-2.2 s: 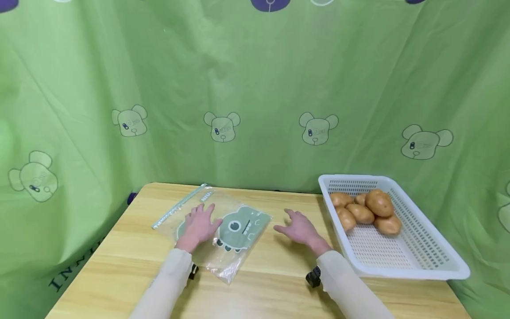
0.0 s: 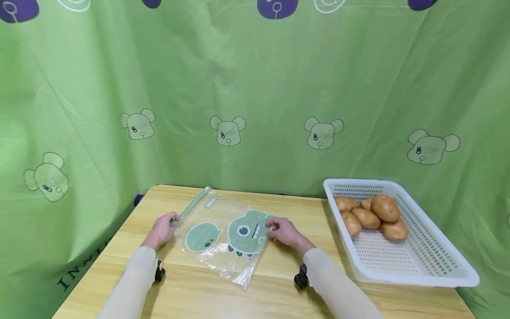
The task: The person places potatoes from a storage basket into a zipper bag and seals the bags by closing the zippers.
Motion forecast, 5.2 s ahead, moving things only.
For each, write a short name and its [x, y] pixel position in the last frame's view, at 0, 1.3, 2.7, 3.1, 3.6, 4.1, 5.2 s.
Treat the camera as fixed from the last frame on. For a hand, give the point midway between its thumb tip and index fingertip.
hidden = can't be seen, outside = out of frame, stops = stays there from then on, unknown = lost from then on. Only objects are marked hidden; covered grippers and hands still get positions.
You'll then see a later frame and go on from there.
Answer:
clear zipper bag with green cartoon print: [225, 235] [234, 224] [238, 227] [239, 231] [239, 235] [238, 234] [232, 226]
left hand: [189, 224] [202, 194] [224, 183] [225, 184] [222, 189] [225, 188] [242, 174]
right hand: [278, 229] [286, 215] [284, 198] [286, 195] [291, 200] [286, 198] [275, 206]

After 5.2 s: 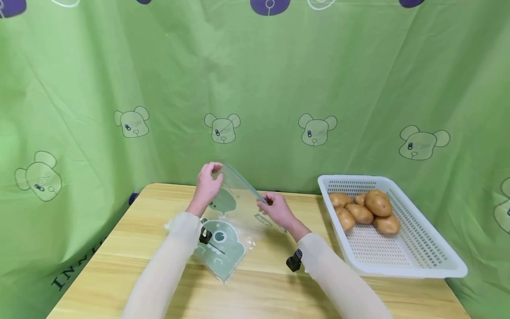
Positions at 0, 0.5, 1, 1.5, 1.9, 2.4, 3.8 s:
clear zipper bag with green cartoon print: [227, 223] [229, 224] [230, 228] [231, 230] [232, 233] [233, 232] [242, 231]
left hand: [236, 172] [253, 191] [262, 200] [263, 203] [266, 204] [268, 205] [258, 209]
right hand: [270, 203] [265, 212] [264, 219] [265, 222] [266, 223] [272, 221] [287, 212]

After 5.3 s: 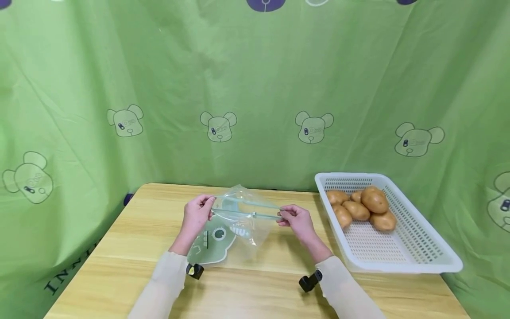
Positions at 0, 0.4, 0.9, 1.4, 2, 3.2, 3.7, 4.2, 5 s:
clear zipper bag with green cartoon print: [233, 229] [234, 232] [234, 234] [231, 234] [231, 235] stops
brown potato: [342, 217] [342, 217] [342, 217] [342, 217] [342, 217] [342, 217] [344, 221] [346, 224] [351, 222]
left hand: [229, 198] [242, 202] [247, 205] [250, 204] [253, 205] [255, 209] stops
right hand: [292, 210] [284, 213] [283, 213] [300, 203] [340, 193] [349, 213] [350, 216] [350, 222] [357, 217]

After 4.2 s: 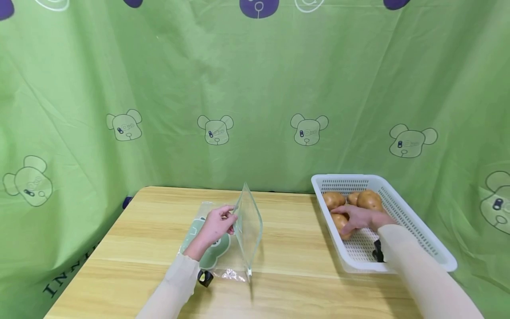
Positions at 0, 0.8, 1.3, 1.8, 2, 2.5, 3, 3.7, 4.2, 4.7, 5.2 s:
clear zipper bag with green cartoon print: [226, 238] [225, 239] [225, 239] [225, 239] [225, 239] [225, 239] [227, 239] [227, 238] [227, 237] [230, 233] [238, 223]
brown potato: [341, 224] [346, 223] [345, 207] [328, 200] [319, 202] [293, 213] [273, 224] [270, 228] [268, 228] [262, 229] [259, 232]
left hand: [251, 211] [251, 211] [252, 210] [255, 210] [255, 210] [257, 210] [260, 210] [260, 210] [263, 207] [266, 205] [265, 197]
right hand: [346, 223] [353, 218] [354, 200] [338, 195] [330, 198] [307, 209] [286, 217] [283, 222] [280, 223] [274, 225] [272, 226]

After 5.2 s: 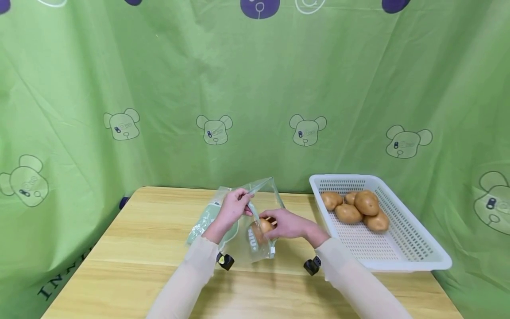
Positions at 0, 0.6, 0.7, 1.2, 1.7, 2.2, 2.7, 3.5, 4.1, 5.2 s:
brown potato: [367, 203] [367, 203] [367, 203] [367, 203] [367, 203] [365, 202] [366, 202] [366, 202] [365, 203] [347, 193]
right hand: [271, 226] [272, 221] [273, 220] [305, 196] [348, 187] [367, 193] [368, 197] [371, 198] [365, 199] [353, 191]

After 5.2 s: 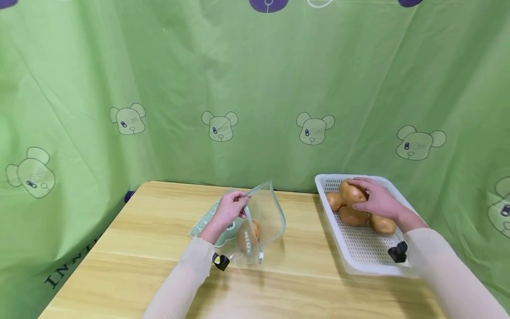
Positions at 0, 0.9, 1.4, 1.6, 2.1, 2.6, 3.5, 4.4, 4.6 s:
brown potato: [354, 195] [308, 206] [290, 207] [284, 208] [277, 206] [271, 210] [245, 223] stops
left hand: [262, 199] [263, 196] [265, 193] [266, 192] [268, 190] [270, 190] [268, 191] [265, 194] [265, 194]
right hand: [360, 193] [319, 206] [303, 207] [297, 206] [289, 204] [282, 206] [280, 207] [332, 194] [341, 196]

